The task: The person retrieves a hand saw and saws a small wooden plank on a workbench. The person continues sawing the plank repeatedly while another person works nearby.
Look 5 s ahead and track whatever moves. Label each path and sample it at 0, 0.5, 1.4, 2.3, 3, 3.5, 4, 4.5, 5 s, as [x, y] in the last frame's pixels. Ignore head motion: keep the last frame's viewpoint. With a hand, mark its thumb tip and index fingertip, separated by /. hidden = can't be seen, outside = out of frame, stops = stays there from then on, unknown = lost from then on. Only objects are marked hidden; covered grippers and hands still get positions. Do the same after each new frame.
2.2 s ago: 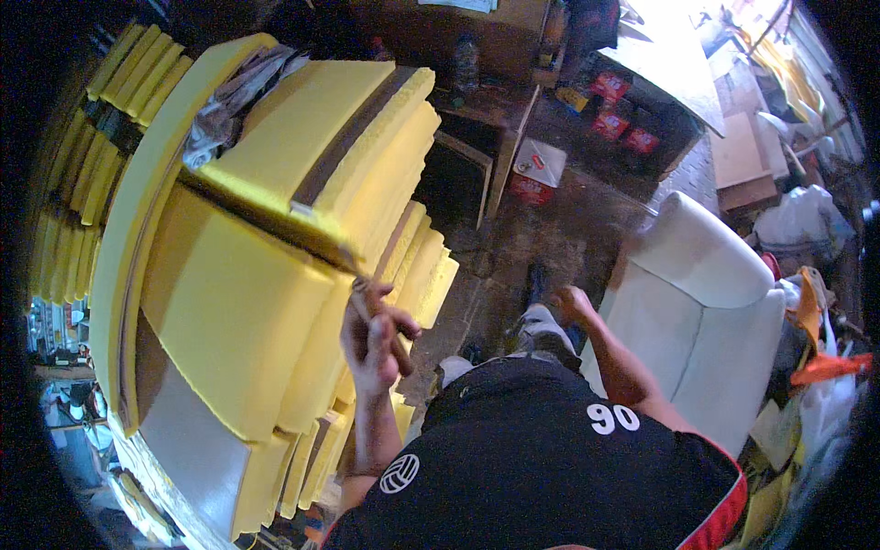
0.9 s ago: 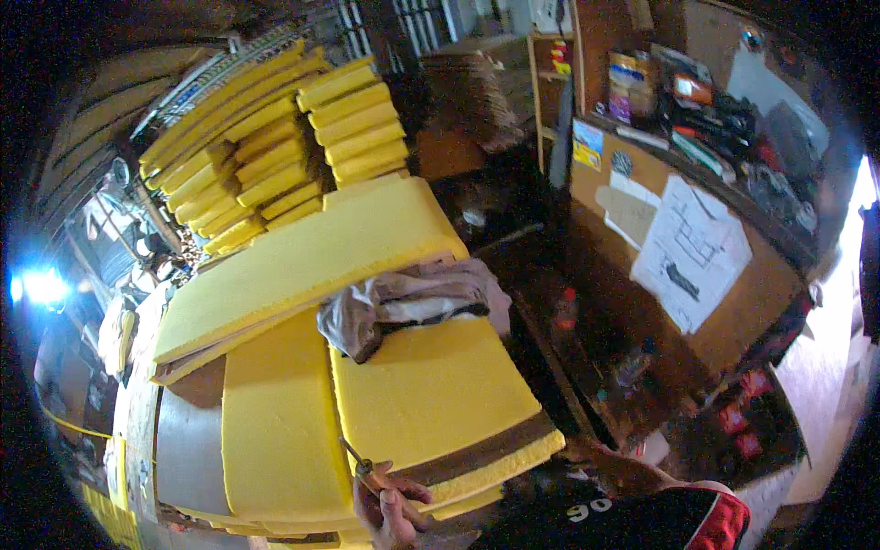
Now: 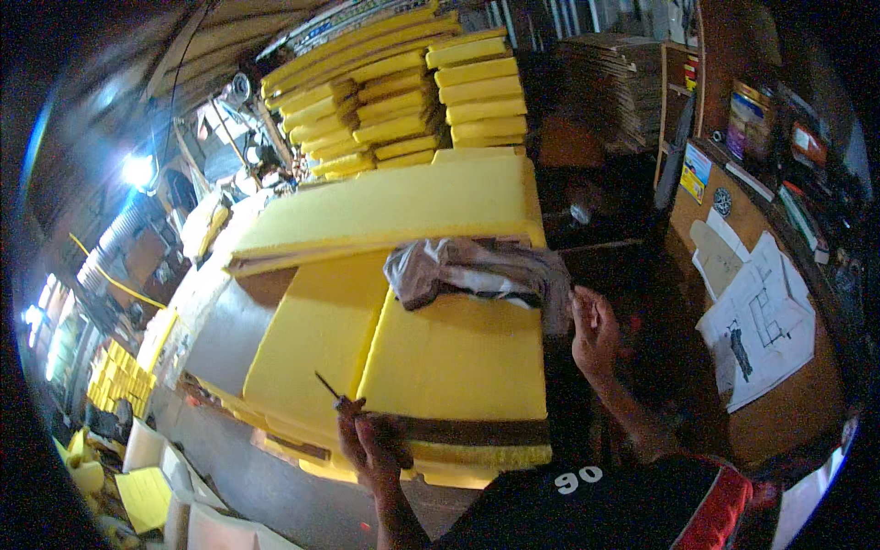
wooden-handled awl: [352, 412] [353, 400] [324, 450] [259, 417] [273, 410] [277, 405] [291, 383] stops
crumpled grey cloth: [476, 272] [476, 272] [472, 274] [446, 275] stops
left hand: [359, 414]/[361, 398] [357, 403]/[365, 392] [340, 443]/[319, 432] [276, 400]/[255, 397] [276, 409]/[282, 406] [293, 417]/[277, 399] [293, 385]/[303, 392] stops
right hand: [582, 301]/[580, 289] [527, 228]/[525, 220] [538, 307]/[546, 282] [487, 375]/[486, 352] [517, 312]/[513, 294] [541, 151]/[537, 143] [517, 6]/[518, 6] outside outside

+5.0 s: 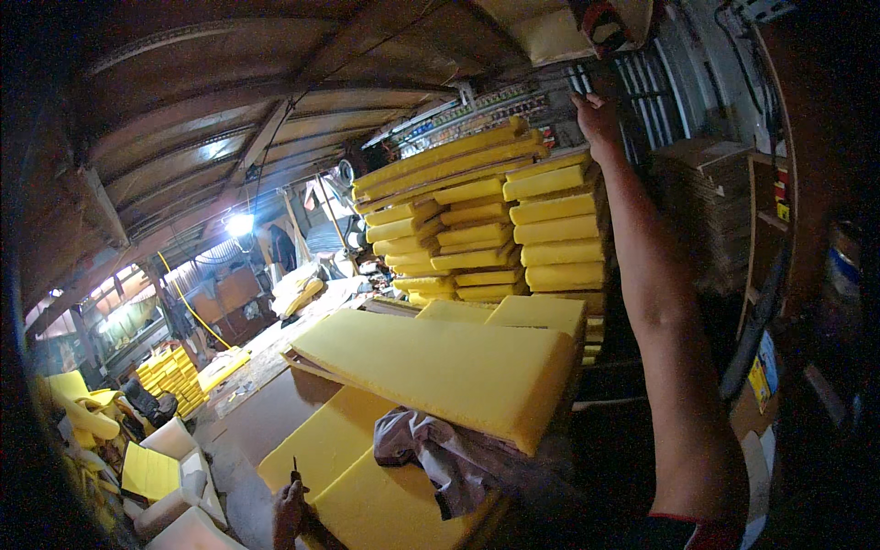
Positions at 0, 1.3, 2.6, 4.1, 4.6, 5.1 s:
hand saw with red handle: [600, 25] hidden [324, 486] [244, 469] [252, 455] [249, 425]
wooden-handled awl: [296, 480] [283, 498] outside [201, 509] [202, 443] [229, 415]
left hand: [295, 487]/[305, 494] [281, 499]/[292, 504] outside [202, 510]/[202, 511] [201, 444]/[201, 442] [226, 418]/[227, 414]
right hand: [571, 92]/[585, 95] [583, 34]/[592, 29] [357, 546]/[330, 461] [240, 471]/[247, 469] [246, 452]/[249, 453] [241, 421]/[244, 423]

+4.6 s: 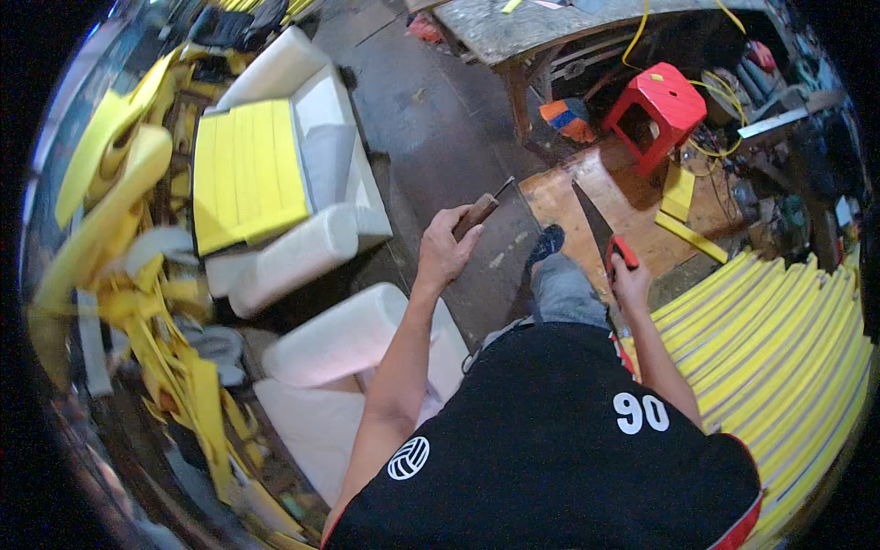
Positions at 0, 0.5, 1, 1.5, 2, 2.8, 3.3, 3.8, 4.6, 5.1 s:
hand saw with red handle: [605, 236] [616, 133] [589, 81] [544, 53] [505, 26] [501, 23] [523, 21] [508, 16] [528, 21] [530, 24]
wooden-handled awl: [477, 213] [519, 64] [546, 51] [544, 46] [550, 57] hidden hidden hidden hidden [549, 58]
left hand: [477, 223]/[466, 203] [509, 71]/[510, 59] [535, 51]/[544, 46] [545, 43]/[551, 39] [552, 53]/[570, 44] stops
right hand: [614, 251]/[615, 250] [619, 147]/[621, 150] [555, 95]/[572, 112] [504, 59]/[529, 74] [455, 26]/[485, 37] [453, 19]/[482, 31] [481, 20]/[507, 32] [468, 12]/[497, 21] [496, 20]/[519, 32] [495, 23]/[517, 35]

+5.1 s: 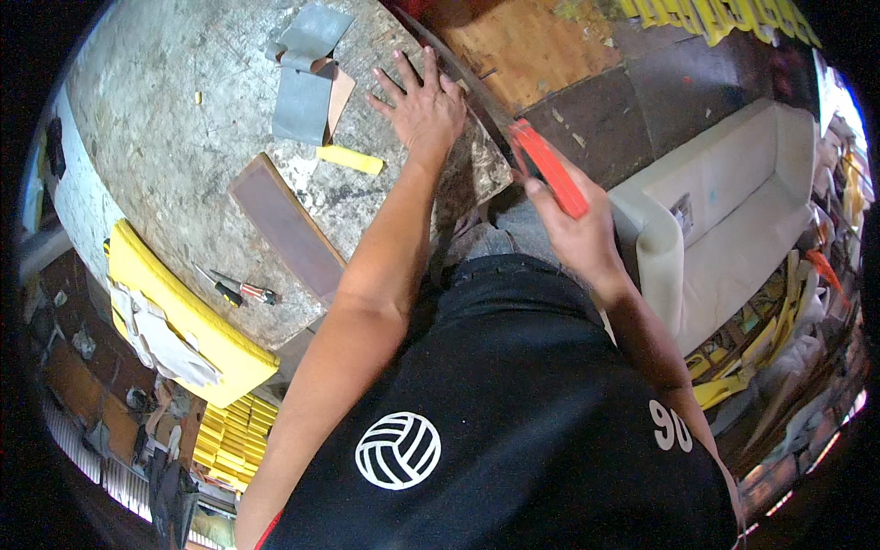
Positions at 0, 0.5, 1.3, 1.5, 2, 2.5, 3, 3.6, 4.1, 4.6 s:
hand saw with red handle: [495, 118] [518, 139] [535, 156] [496, 112] [524, 142] [544, 163] [550, 171] [538, 179] [540, 192] [515, 150]
right hand: [536, 187]/[540, 146] [560, 217]/[564, 168] [580, 235]/[581, 184] [544, 185]/[539, 138] [566, 210]/[566, 167] [586, 252]/[592, 199] [584, 261]/[595, 213] [577, 275]/[588, 226] [579, 283]/[592, 233] [551, 229]/[558, 179]

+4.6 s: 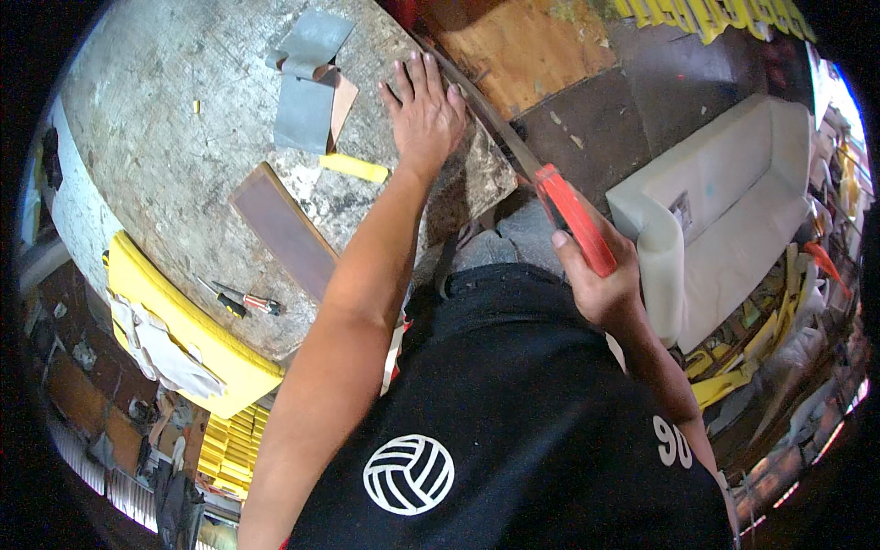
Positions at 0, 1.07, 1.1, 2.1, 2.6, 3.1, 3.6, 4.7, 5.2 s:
hand saw with red handle: [524, 157] [532, 150] [536, 151] [502, 126] [557, 175] [552, 180] [549, 177] [544, 171] [506, 118]
left hand: [450, 83]/[423, 51] [452, 88]/[428, 57] [452, 89]/[429, 58] [460, 91]/[436, 58] [452, 86]/[427, 53] [464, 108]/[442, 96] [460, 109]/[433, 93] [466, 104]/[438, 92] [465, 106]/[440, 94]
right hand: [561, 235]/[568, 185] [572, 237]/[572, 193] [577, 239]/[578, 197] [550, 202]/[551, 157] [604, 254]/[606, 211] [588, 261]/[598, 216] [591, 265]/[596, 222] [585, 243]/[585, 211] [550, 189]/[550, 159]

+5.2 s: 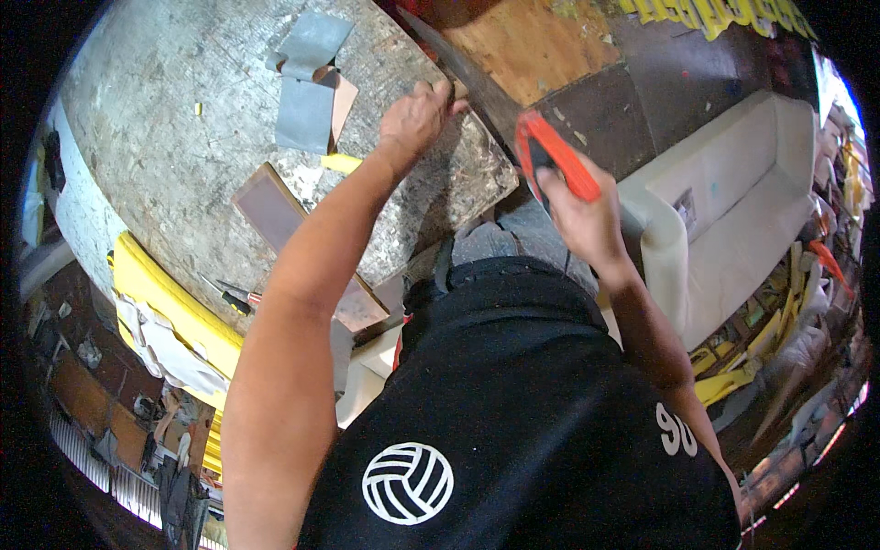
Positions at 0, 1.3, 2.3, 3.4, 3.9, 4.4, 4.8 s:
hand saw with red handle: [506, 117] [544, 160] [511, 116] [547, 160] [508, 106] [537, 143] [534, 141]
right hand: [550, 188]/[550, 158] [581, 231]/[581, 195] [555, 190]/[554, 157] [583, 220]/[582, 190] [550, 169]/[544, 140] [582, 211]/[578, 180] [575, 207]/[575, 182]

